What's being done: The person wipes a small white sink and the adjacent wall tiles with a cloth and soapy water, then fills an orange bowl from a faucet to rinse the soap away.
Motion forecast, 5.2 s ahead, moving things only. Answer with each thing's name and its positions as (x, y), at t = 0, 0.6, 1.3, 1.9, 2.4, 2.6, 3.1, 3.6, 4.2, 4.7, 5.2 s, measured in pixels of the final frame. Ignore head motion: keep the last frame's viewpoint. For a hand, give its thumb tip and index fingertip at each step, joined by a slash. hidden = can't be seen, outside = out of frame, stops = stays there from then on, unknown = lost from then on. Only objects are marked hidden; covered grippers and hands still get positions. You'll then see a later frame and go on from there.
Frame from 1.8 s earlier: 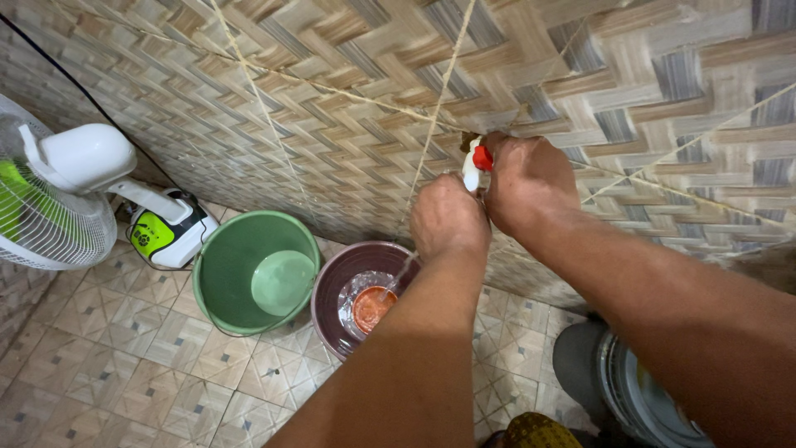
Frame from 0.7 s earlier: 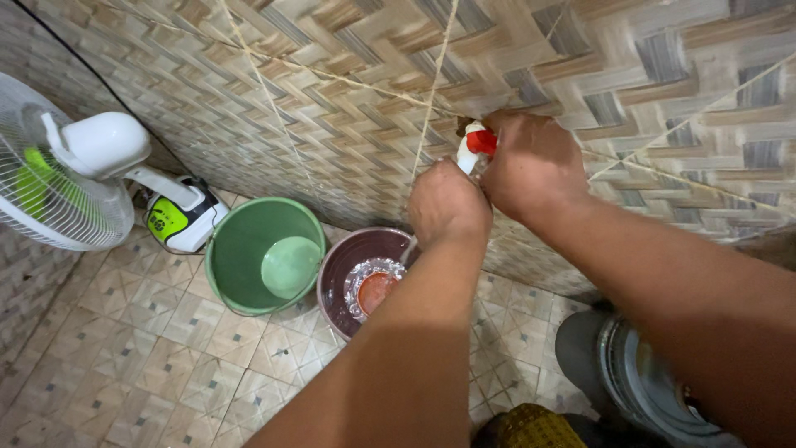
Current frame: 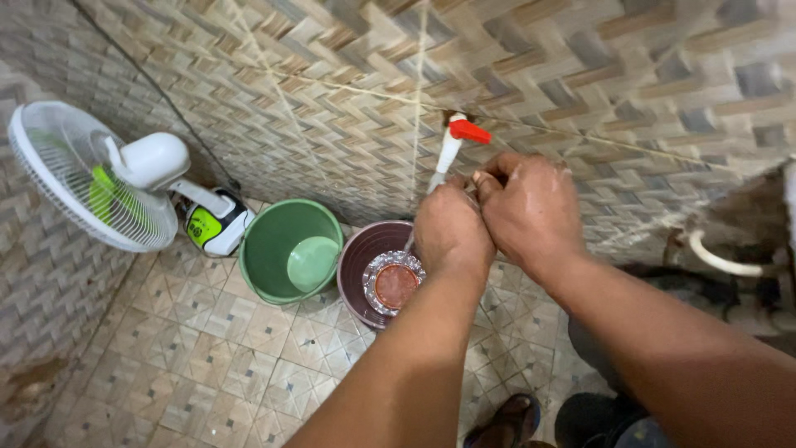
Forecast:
small steel wool scrubber: (470, 188) (757, 236) outside outside outside outside hidden hidden hidden hidden hidden
left hand: (474, 183)/(470, 188) (760, 231)/(748, 216) outside outside outside outside outside outside outside outside outside
right hand: (481, 179)/(487, 179) outside outside outside outside outside outside outside outside outside outside

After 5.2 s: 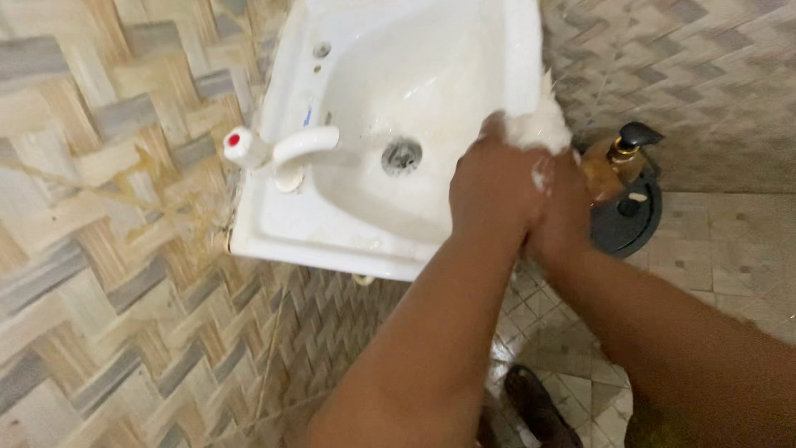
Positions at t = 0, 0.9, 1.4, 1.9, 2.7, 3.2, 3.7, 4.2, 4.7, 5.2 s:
soapy white cloth: (540, 127) (539, 165) (525, 183) (523, 157) (524, 122) (514, 202) (553, 188) (552, 190) (528, 193) (534, 213)
left hand: (547, 165)/(536, 141) (525, 185)/(477, 164) (540, 205)/(473, 158) (523, 177)/(471, 161) (522, 139)/(485, 129) (513, 234)/(483, 247) (573, 209)/(514, 153) (532, 211)/(482, 208) (521, 207)/(492, 211) (521, 232)/(477, 222)
right hand: (497, 192)/(523, 170) (493, 226)/(521, 200) (473, 270)/(490, 238) (528, 188)/(496, 191) (465, 227)/(499, 180) (514, 255)/(475, 241) (476, 264)/(479, 245) (481, 260)/(483, 246) (480, 259)/(481, 248) (504, 211)/(504, 208)

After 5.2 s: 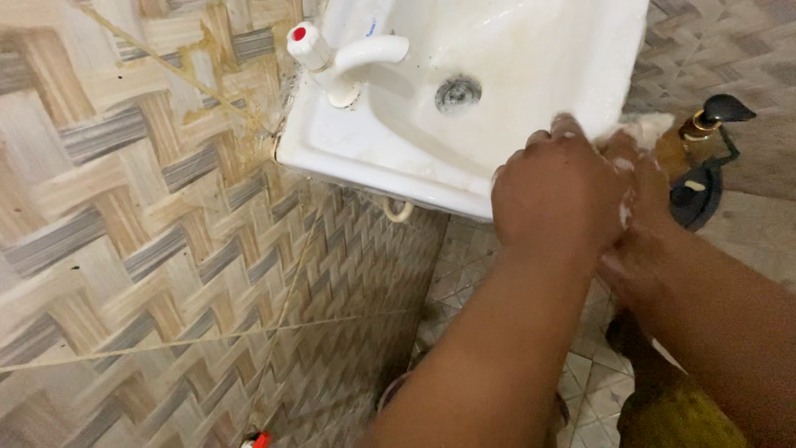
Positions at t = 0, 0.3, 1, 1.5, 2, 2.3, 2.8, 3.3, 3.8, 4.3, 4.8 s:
soapy white cloth: (642, 131) (633, 91) (453, 194) (339, 164) (319, 159) (307, 126) (317, 177) (310, 173) (309, 140) (306, 176) (360, 186)
left hand: (624, 152)/(562, 143) (596, 126)/(599, 108) (416, 232)/(436, 204) (336, 187)/(347, 180) (327, 199)/(322, 188) (302, 142)/(311, 152) (337, 187)/(331, 192) (341, 183)/(342, 193) (335, 155)/(350, 169) (318, 195)/(339, 177) (384, 201)/(404, 171)
right hand: (600, 129)/(598, 128) (608, 122)/(602, 122) (477, 263)/(467, 183) (384, 232)/(373, 204) (375, 216)/(329, 204) (358, 211)/(339, 199) (378, 238)/(347, 202) (391, 242)/(358, 219) (355, 219)/(311, 198) (395, 195)/(369, 184) (458, 207)/(424, 198)

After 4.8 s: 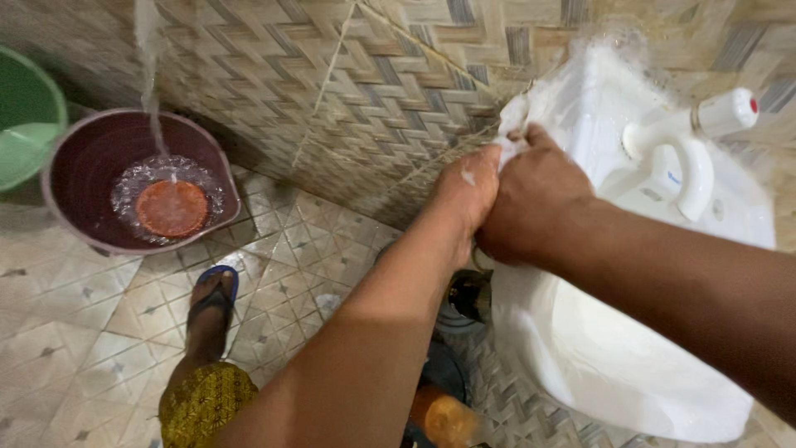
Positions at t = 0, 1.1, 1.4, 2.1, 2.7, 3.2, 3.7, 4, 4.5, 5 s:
soapy white cloth: (517, 122) (567, 100) (549, 106) (484, 178) (500, 10) (466, 73) (466, 156) (509, 69) (503, 58) (444, 144)
left hand: (494, 146)/(505, 166) (570, 106)/(553, 133) (548, 123)/(542, 137) (478, 200)/(472, 218) (496, 5)/(497, 40) (446, 91)/(466, 115) (459, 168)/(470, 178) (506, 84)/(512, 110) (484, 76)/(505, 102) (427, 162)/(464, 184)
right hand: (488, 230)/(490, 191) (530, 189)/(552, 154) (510, 202)/(514, 157) (455, 287)/(452, 255) (475, 107)/(487, 93) (453, 183)/(452, 176) (460, 275)/(466, 261) (469, 188)/(495, 173) (461, 171)/(480, 155) (431, 261)/(445, 242)

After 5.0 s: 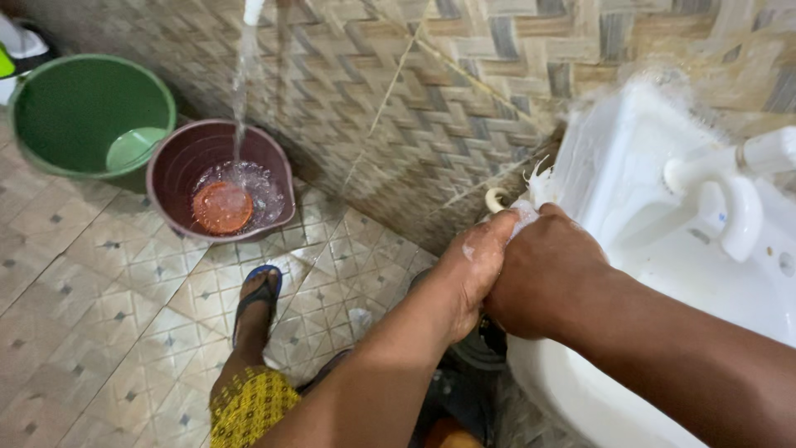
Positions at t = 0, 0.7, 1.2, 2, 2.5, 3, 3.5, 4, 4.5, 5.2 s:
soapy white cloth: (535, 197) (488, 248) (565, 191) (660, 116) (581, 165) (520, 251) (610, 148) (675, 119) (559, 209) (575, 213)
left hand: (519, 211)/(544, 234) (471, 278)/(501, 286) (559, 203)/(548, 224) (650, 109)/(628, 128) (565, 176)/(554, 196) (496, 279)/(524, 291) (602, 145)/(585, 168) (668, 111)/(645, 135) (551, 211)/(551, 236) (592, 232)/(579, 261)
right hand: (511, 303)/(522, 287) (500, 361)/(501, 346) (531, 288)/(524, 273) (609, 203)/(622, 201) (544, 274)/(547, 266) (520, 376)/(529, 371) (557, 247)/(576, 250) (625, 211)/(633, 218) (540, 311)/(549, 295) (552, 320)/(547, 306)

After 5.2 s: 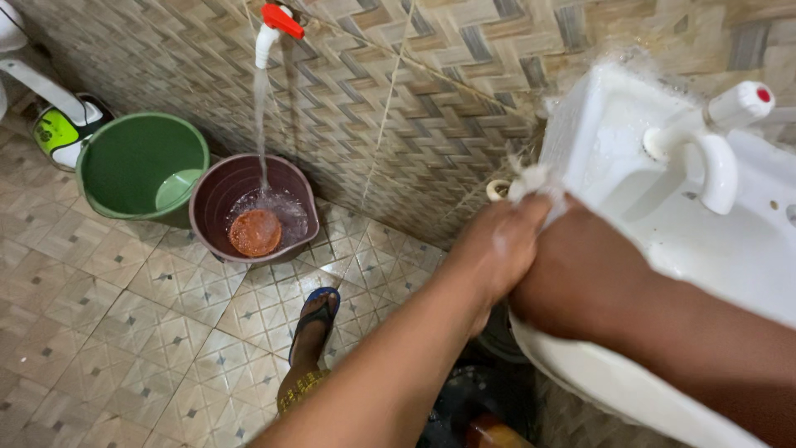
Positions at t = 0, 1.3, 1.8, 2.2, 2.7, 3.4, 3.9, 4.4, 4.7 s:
soapy white cloth: (535, 184) (533, 201) (529, 229) (640, 99) (595, 102) (519, 277) (574, 231) (609, 66) (579, 115)
left hand: (541, 199)/(550, 228) (523, 206)/(551, 231) (540, 247)/(540, 261) (692, 118)/(673, 128) (589, 99)/(595, 121) (501, 293)/(531, 309) (612, 297)/(586, 274) (646, 84)/(626, 95) (566, 122)/(566, 141)
right hand: (532, 286)/(530, 274) (521, 294)/(530, 267) (515, 343)/(512, 330) (588, 220)/(589, 210) (578, 200)/(583, 196) (510, 390)/(515, 379) (525, 344)/(518, 279) (545, 166)/(543, 161) (542, 210)/(554, 209)

